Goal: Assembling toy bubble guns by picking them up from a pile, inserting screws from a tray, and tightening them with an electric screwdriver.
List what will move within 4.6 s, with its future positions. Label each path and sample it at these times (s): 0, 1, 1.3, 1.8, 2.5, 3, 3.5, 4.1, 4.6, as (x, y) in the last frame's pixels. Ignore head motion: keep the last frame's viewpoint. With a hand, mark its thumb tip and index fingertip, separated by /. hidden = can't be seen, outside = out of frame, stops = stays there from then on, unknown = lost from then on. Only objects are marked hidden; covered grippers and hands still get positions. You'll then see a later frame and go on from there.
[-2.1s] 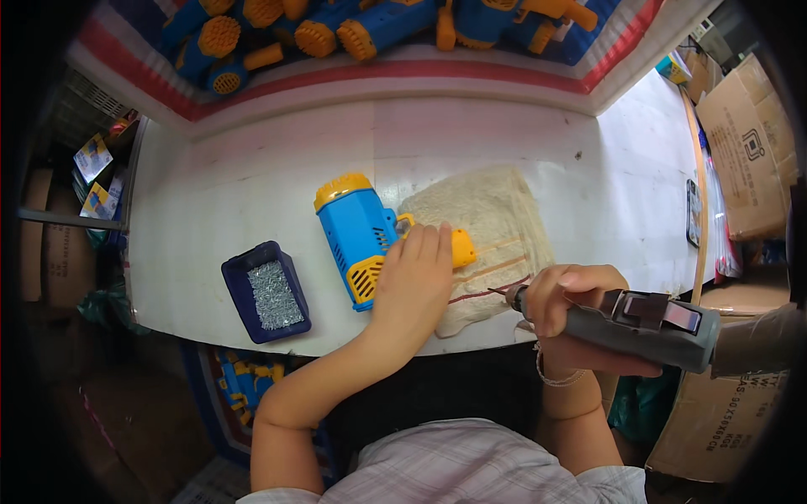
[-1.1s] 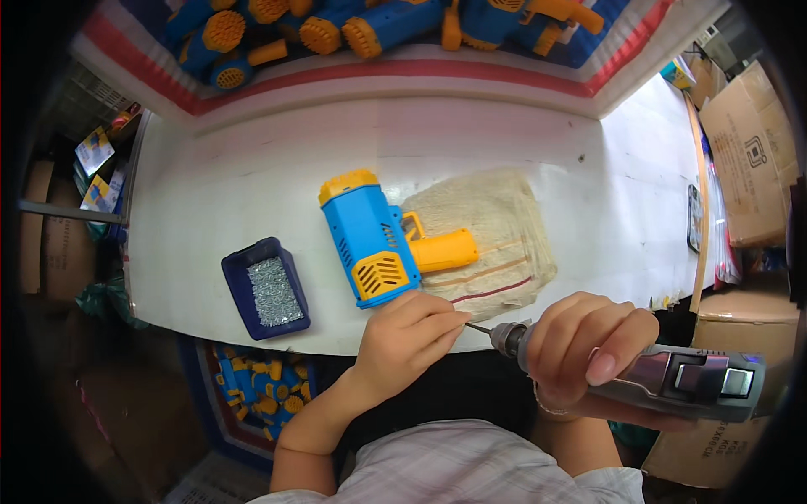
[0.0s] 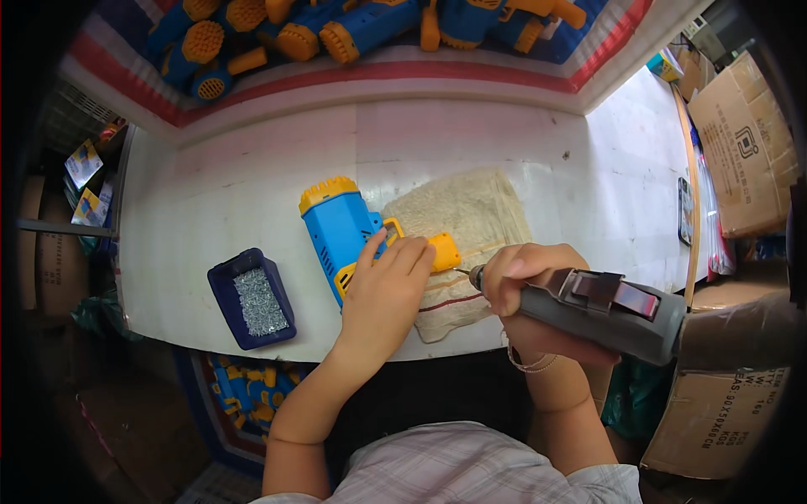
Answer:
grey electric screwdriver: (586, 309) (625, 183) (645, 179) (645, 179) (645, 179) (645, 179) (645, 179) (709, 152) (622, 275)
blue and yellow bubble gun: (351, 243) (167, 393) hidden hidden hidden hidden hidden hidden hidden
blue and yellow bubble gun: hidden hidden hidden hidden hidden (450, 188) (450, 188) (393, 270) (376, 299)
blue and yellow bubble gun: hidden hidden hidden hidden hidden (381, 97) (306, 173) stops
blue and yellow bubble gun: hidden hidden hidden hidden outside (228, 162) stops
blue and yellow bubble gun: hidden hidden hidden hidden hidden outside (428, 155) stops
left hand: (420, 278)/(429, 249) (241, 400)/(209, 349) (184, 243)/(156, 193) outside outside (314, 8)/outside (257, 83)/(241, 43) (318, 258)/(312, 219) (452, 284)/(459, 234)
right hand: (518, 282)/(512, 279) (703, 258)/(600, 126) (607, 26)/(592, 16) outside outside outside (600, 38)/(574, 16) (723, 162)/(709, 87) (621, 323)/(584, 278)

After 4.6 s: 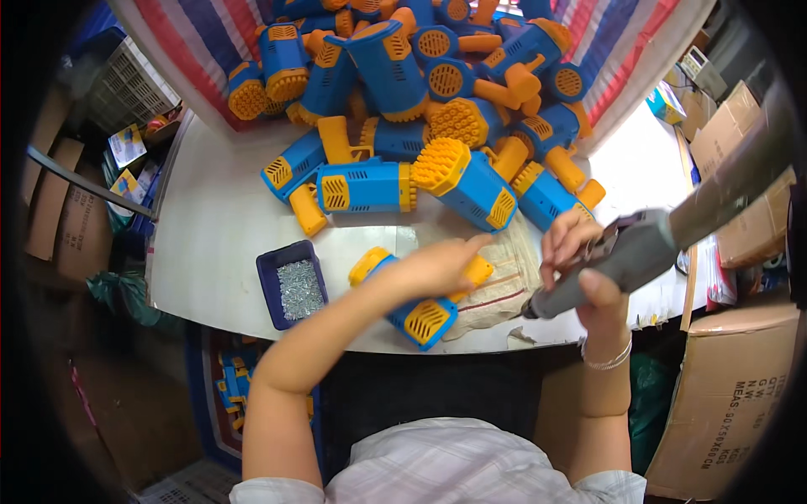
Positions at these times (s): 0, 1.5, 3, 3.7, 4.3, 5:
grey electric screwdriver: (605, 267) (598, 347) (556, 321) (578, 291) (569, 329) (577, 329)
blue and yellow bubble gun: (407, 299) (383, 261) (385, 257) (195, 373) hidden hidden
left hand: (473, 288)/(482, 248) (450, 348)/(456, 336) (441, 291)/(448, 268) (277, 320)/(270, 292) (365, 307)/(366, 304) (432, 316)/(439, 312)
right hand: (596, 280)/(572, 259) (614, 360)/(575, 353) (576, 361)/(495, 289) (633, 336)/(535, 253) (621, 355)/(514, 310) (643, 355)/(542, 312)

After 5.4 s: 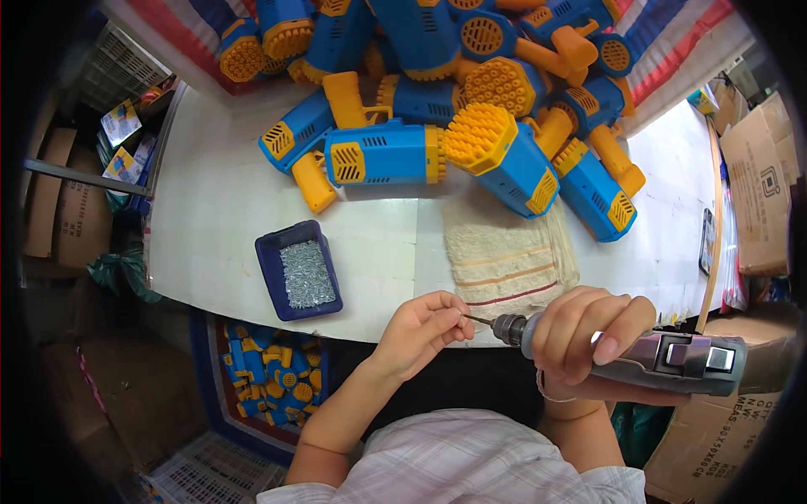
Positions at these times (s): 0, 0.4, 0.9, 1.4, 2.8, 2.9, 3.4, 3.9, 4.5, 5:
grey electric screwdriver: (628, 353) (632, 364) (646, 360) (609, 338) (598, 329) (594, 332) (593, 354) (591, 358) (622, 347) (616, 343)
blue and yellow bubble gun: (382, 154) (382, 154) (380, 149) (395, 246) hidden hidden hidden hidden hidden hidden
blue and yellow bubble gun: (298, 131) (298, 131) (298, 131) (298, 131) (298, 131) (298, 131) (298, 131) (298, 131) (308, 128) (396, 285)
left hand: (455, 313)/(464, 312) (463, 320)/(475, 318) (388, 160)/(380, 125) (464, 282)/(471, 245) (319, 281)/(313, 272) (320, 281)/(310, 279) (383, 302)/(374, 300) (448, 324)/(442, 315) (311, 179)/(331, 167) (473, 292)/(455, 269)
right hand: (687, 400)/(603, 353) (688, 405)/(598, 372) (689, 409)/(616, 344) (623, 391)/(540, 299) (656, 382)/(553, 296) (656, 385)/(550, 300) (656, 400)/(539, 336) (589, 358)/(537, 351) (673, 398)/(579, 325) (646, 399)/(567, 303)

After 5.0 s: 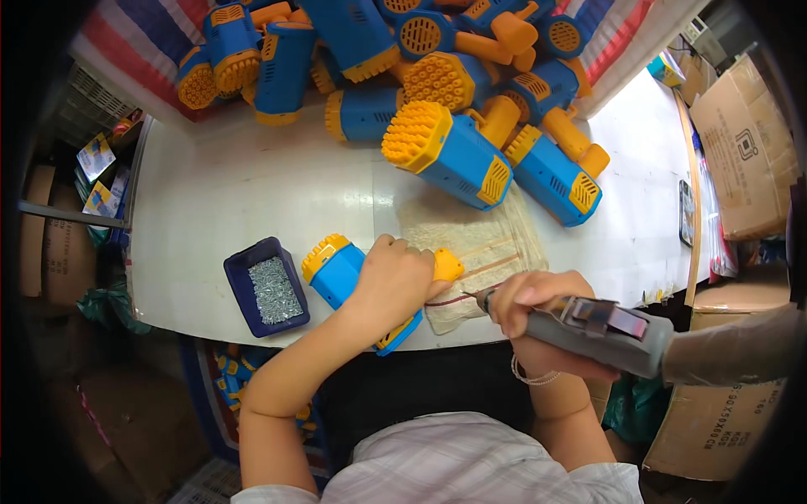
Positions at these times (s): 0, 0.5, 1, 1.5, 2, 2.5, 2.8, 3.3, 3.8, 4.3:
grey electric screwdriver: (583, 328) (556, 296) (606, 289) (571, 316) (586, 348) (653, 324) (657, 320) (655, 326) (589, 310) (585, 304)
blue and yellow bubble gun: (359, 290) (361, 287) (288, 359) hidden hidden hidden hidden hidden hidden hidden
blue and yellow bubble gun: (450, 155) (450, 155) (450, 155) (450, 155) (450, 155) (450, 155) (446, 150) (395, 235) (366, 275) (361, 274)
left hand: (440, 290)/(420, 269) (446, 284)/(424, 268) (365, 339)/(319, 276) (285, 292)/(278, 292) (435, 316)/(437, 306) (485, 317)/(485, 303) (522, 185)/(521, 142) (475, 219)/(475, 168) (447, 286)/(452, 244) (445, 285)/(451, 245)
right hand: (625, 384)/(525, 291) (597, 346)/(497, 267) (662, 340)/(579, 236) (643, 366)/(526, 285) (658, 403)/(537, 334) (703, 376)/(618, 315) (702, 372)/(621, 300) (690, 379)/(622, 295) (606, 362)/(515, 265) (633, 362)/(529, 267)

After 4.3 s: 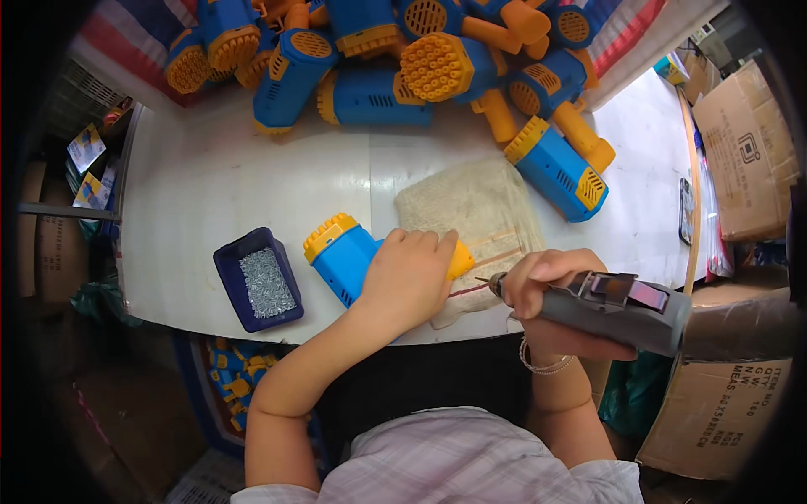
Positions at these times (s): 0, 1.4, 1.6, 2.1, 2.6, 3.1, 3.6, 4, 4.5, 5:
grey electric screwdriver: (595, 309) (607, 333) (600, 322) (568, 292) (628, 339) (639, 348) (648, 334) (651, 322) (643, 311) (615, 279)
blue and yellow bubble gun: (357, 267) (352, 269) (352, 269) (351, 265) (350, 271) (362, 291) stops
blue and yellow bubble gun: (451, 67) (451, 67) (451, 67) (451, 67) (451, 67) (451, 67) (448, 71) (400, 113) (428, 172) (401, 182)
left hand: (444, 279)/(451, 237) (458, 299)/(455, 290) (455, 299)/(452, 290) (446, 282)/(440, 266) (450, 300)/(446, 292) (475, 308)/(475, 288) (495, 125)/(507, 109) (497, 160)/(498, 146) (484, 198)/(481, 186) (462, 247)/(456, 217)
right hand: (640, 369)/(539, 267) (658, 395)/(540, 305) (609, 341)/(535, 296) (498, 281)/(502, 269) (670, 392)/(585, 301) (678, 405)/(575, 328) (679, 390)/(595, 295) (684, 374)/(611, 285) (673, 373)/(607, 267) (639, 341)/(559, 229)

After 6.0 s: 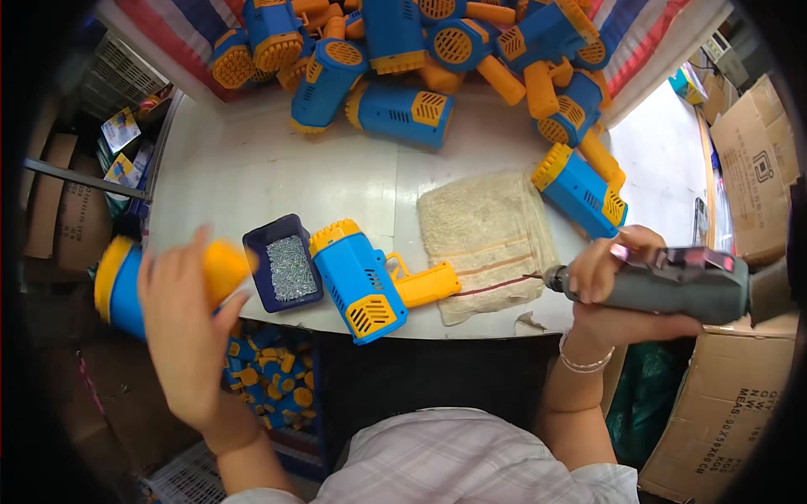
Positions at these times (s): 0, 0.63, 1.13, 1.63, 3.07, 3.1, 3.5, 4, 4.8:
grey electric screwdriver: (653, 285) (617, 281) (595, 292) (580, 309) (637, 313) (637, 315) (592, 272) (571, 247) (579, 294)
blue and yellow bubble gun: (358, 281) (277, 387) hidden hidden hidden hidden hidden hidden hidden
blue and yellow bubble gun: (401, 112) (401, 112) (401, 112) (401, 112) (398, 196) (391, 215) (380, 242) (380, 238) hidden
left hand: (255, 293)/(230, 237) (359, 423)/(349, 360) (290, 293)/(292, 280) (286, 278)/(283, 273) (410, 227)/(443, 202) (404, 246)/(436, 223) (391, 293)/(418, 278) (395, 291)/(422, 275) (291, 280)/(286, 275)
right hand: (693, 352)/(628, 220) (675, 327)/(588, 220) (661, 340)/(560, 242) (662, 381)/(524, 273) (682, 374)/(603, 284) (679, 374)/(599, 281) (583, 285)/(537, 233) (622, 300)/(526, 218) (648, 354)/(532, 251)

